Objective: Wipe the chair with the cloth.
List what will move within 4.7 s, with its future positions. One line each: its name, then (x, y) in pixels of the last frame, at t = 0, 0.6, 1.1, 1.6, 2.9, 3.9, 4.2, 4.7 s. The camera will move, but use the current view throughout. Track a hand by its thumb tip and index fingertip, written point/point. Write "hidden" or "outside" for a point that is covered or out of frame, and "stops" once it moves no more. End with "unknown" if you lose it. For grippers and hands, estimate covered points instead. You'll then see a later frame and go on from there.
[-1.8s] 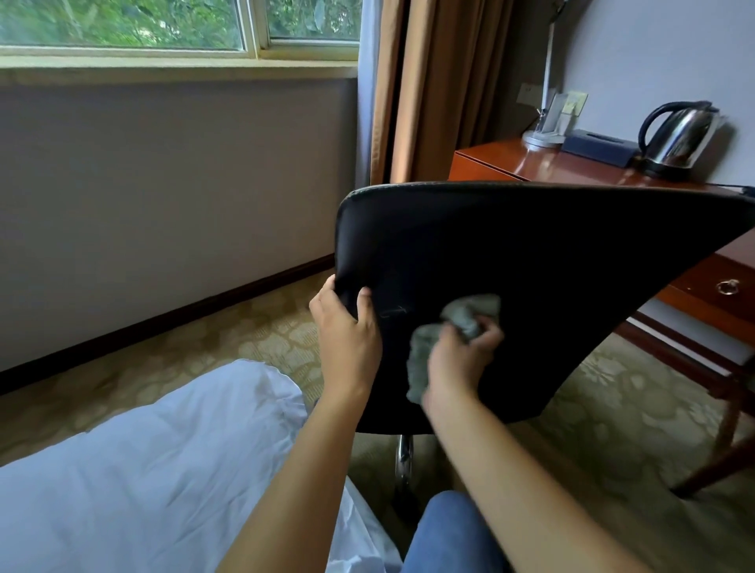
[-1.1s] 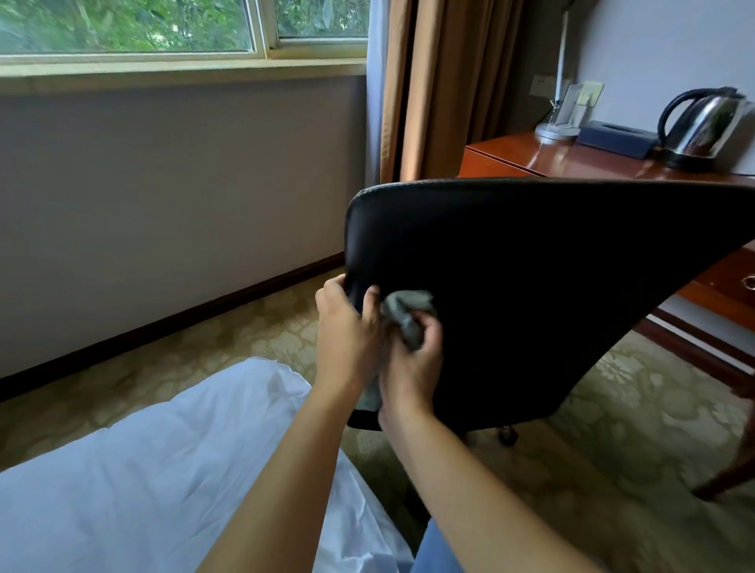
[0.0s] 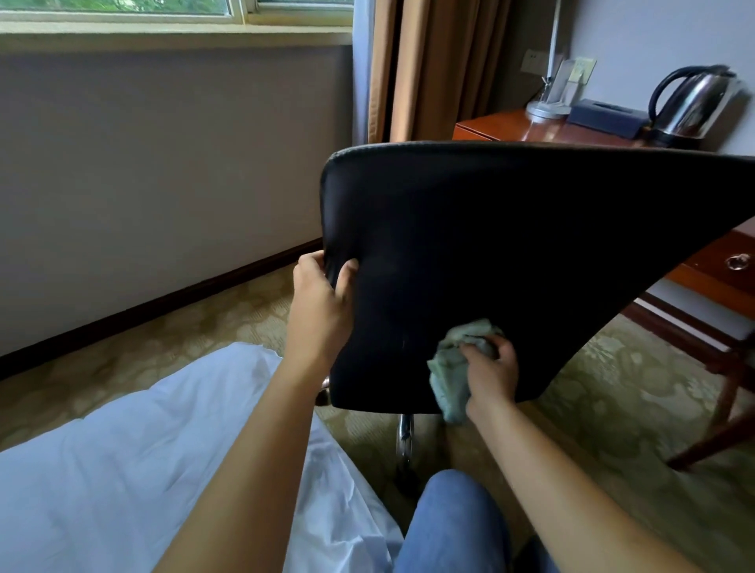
green cloth: (455, 364) (344, 362) (411, 372) (494, 368) (380, 388) (434, 404) hidden hidden
black swivel chair: (478, 272) (476, 270) (478, 269) (474, 262) (469, 255) (460, 253) (450, 260) (447, 265)
left hand: (349, 257)/(335, 257) (340, 258)/(326, 256) (346, 260)/(331, 259) (346, 258)/(332, 255) (337, 321)/(328, 304) (341, 330)/(335, 322) (332, 332)/(342, 322) (332, 333)/(336, 326)
right hand: (462, 344)/(479, 332) (356, 337)/(369, 333) (426, 352)/(431, 354) (516, 359)/(494, 353) (401, 371)/(387, 368) (424, 384)/(426, 395) unknown

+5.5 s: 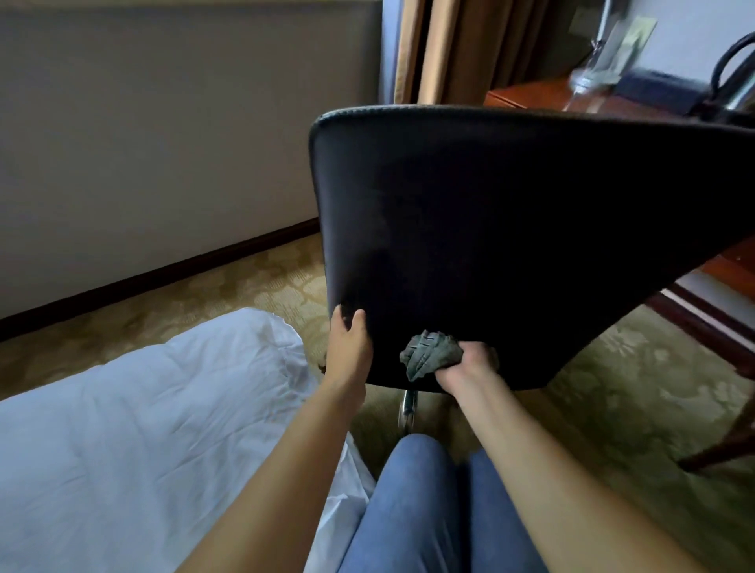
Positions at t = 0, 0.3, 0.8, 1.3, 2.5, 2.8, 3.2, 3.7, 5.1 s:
green cloth: (433, 353) (478, 304) (496, 281) (458, 321) (554, 314) (571, 303) (514, 344) (537, 321) (594, 310)
black swivel chair: (484, 242) (484, 242) (484, 242) (484, 242) (506, 260) (509, 255) (510, 239) (502, 246) (486, 240)
left hand: (363, 310)/(354, 301) (393, 283)/(373, 268) (459, 291)/(474, 298) (423, 329)/(429, 336) (478, 263)/(461, 279) (479, 253)/(462, 276) (483, 255)/(469, 280) (479, 254)/(460, 278) (447, 256)/(437, 279)
right hand: (456, 340)/(436, 331) (512, 279)/(494, 270) (495, 276)/(533, 263) (458, 321)/(482, 322) (580, 309)/(591, 302) (607, 296)/(625, 296) (539, 328)/(539, 330) (568, 303)/(554, 298) (636, 292)/(627, 286)

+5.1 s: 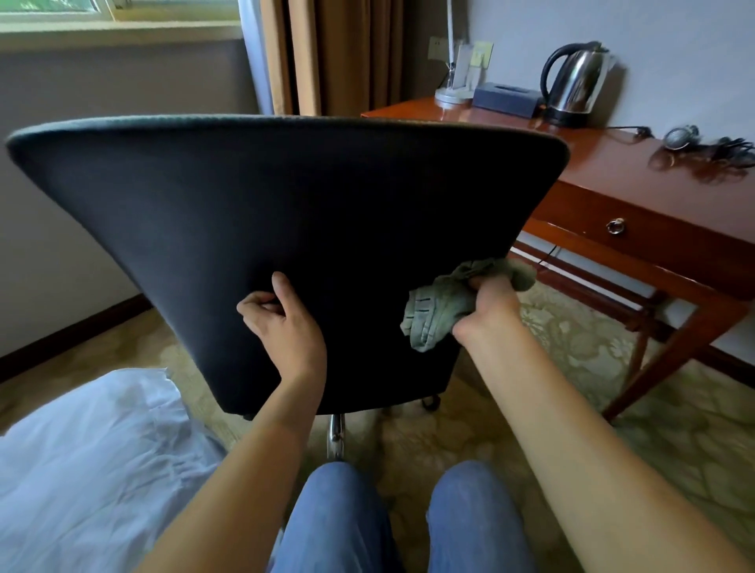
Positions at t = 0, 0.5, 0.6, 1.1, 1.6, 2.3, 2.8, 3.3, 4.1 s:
green cloth: (448, 302) (424, 355) (414, 369) (402, 414) (359, 422) (402, 398) (406, 406) (426, 392) (509, 283)
black swivel chair: (324, 254) (334, 238) (340, 237) (345, 244) (345, 255) (349, 240) (361, 243) (350, 237) (320, 275)
left hand: (277, 277)/(279, 301) (282, 275)/(283, 299) (284, 277)/(285, 299) (295, 288)/(296, 302) (286, 287)/(288, 302) (292, 284)/(291, 302) (297, 286)/(295, 303) (287, 288)/(287, 305) (268, 281)/(263, 298)
right hand: (475, 278)/(472, 274) (450, 333)/(470, 343) (436, 345)/(445, 355) (414, 392)/(417, 401) (379, 405)/(373, 412) (410, 375)/(408, 382) (427, 385)/(421, 394) (438, 376)/(453, 373) (511, 266)/(524, 231)

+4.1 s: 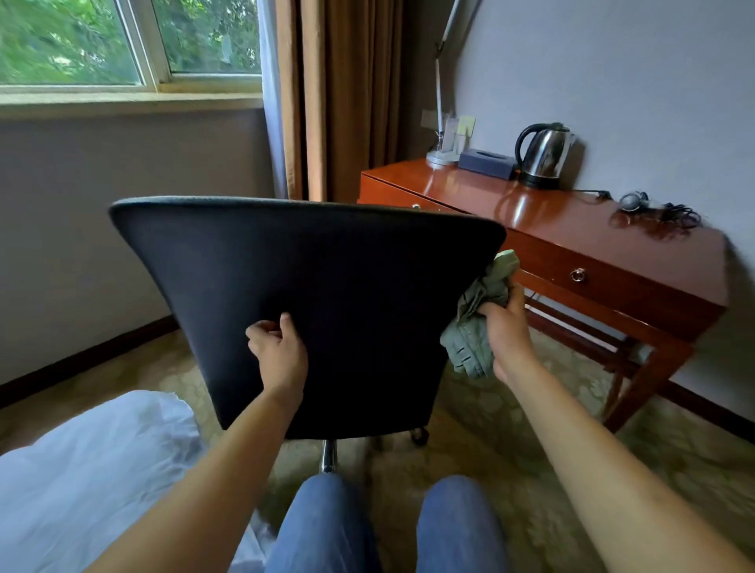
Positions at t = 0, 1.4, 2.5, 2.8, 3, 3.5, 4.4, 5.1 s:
green cloth: (477, 319) (201, 273) (225, 380) (192, 328) (200, 354) (211, 400) (208, 354) (207, 298)
black swivel chair: (324, 310) (283, 350) (241, 322) (239, 321) (231, 316) (231, 311) (238, 305) (249, 321)
left hand: (285, 312)/(280, 326) (169, 210)/(152, 204) (150, 306)/(181, 316) (145, 311)/(176, 313) (142, 308)/(171, 306) (140, 308)/(162, 299) (145, 313)/(165, 303) (64, 197)/(54, 186)
right hand: (477, 305)/(488, 279) (227, 291)/(215, 254) (231, 376)/(224, 361) (196, 347)/(198, 318) (204, 370)/(206, 347) (214, 399)/(227, 379) (214, 345)/(192, 346) (197, 276)/(193, 262)

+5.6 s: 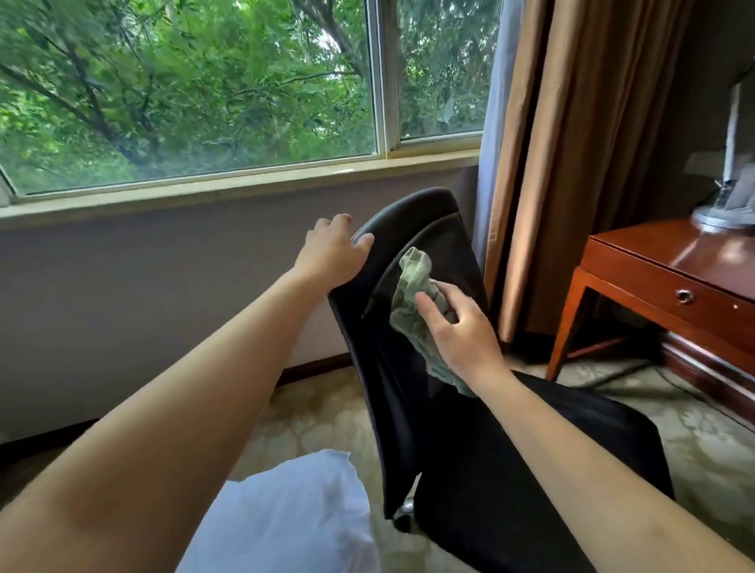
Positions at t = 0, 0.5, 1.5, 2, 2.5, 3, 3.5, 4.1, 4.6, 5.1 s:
green cloth: (416, 310) (388, 310) (370, 330) (401, 289) (390, 267) (409, 247) (467, 258) (450, 229) (474, 240) (479, 251)
black swivel chair: (460, 408) (454, 381) (450, 383) (446, 329) (475, 291) (467, 262) (461, 262) (476, 262) (474, 259) (473, 257)
left hand: (368, 235)/(349, 222) (359, 239)/(347, 252) (361, 244)/(347, 252) (408, 211)/(386, 221) (405, 211)/(383, 224) (409, 206)/(398, 217) (415, 204)/(404, 214) (446, 191)/(427, 197) (451, 196)/(425, 202) (449, 202)/(427, 201)
right hand: (421, 295)/(424, 283) (390, 308)/(392, 290) (374, 325)/(373, 302) (402, 293)/(403, 273) (391, 269)/(399, 257) (413, 237)/(417, 232) (471, 244)/(478, 248) (454, 231)/(461, 225) (483, 230)/(485, 226) (491, 243)/(481, 235)

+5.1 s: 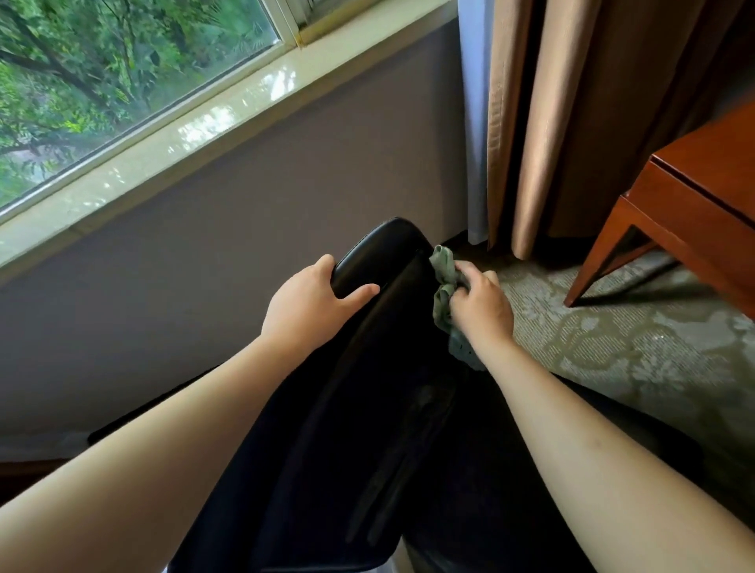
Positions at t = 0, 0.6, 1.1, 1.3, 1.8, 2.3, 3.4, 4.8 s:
green cloth: (448, 301) (458, 311) (463, 347) (447, 335) (465, 365) (437, 345) (383, 399) (416, 385)
black swivel chair: (413, 431) (437, 427) (438, 407) (432, 406) (424, 408) (422, 427) (408, 517) (400, 482)
left hand: (373, 282)/(333, 289) (411, 264)/(412, 217) (408, 273)/(390, 279) (400, 274)/(385, 285) (392, 278)/(379, 288) (394, 282)/(384, 287) (318, 384)/(325, 354) (335, 359)/(339, 332)
right hand: (465, 287)/(451, 261) (476, 296)/(454, 274) (476, 337)/(448, 321) (457, 319)/(426, 314) (467, 352)/(440, 339) (437, 329)/(410, 309) (383, 425)/(384, 388) (421, 389)/(428, 358)

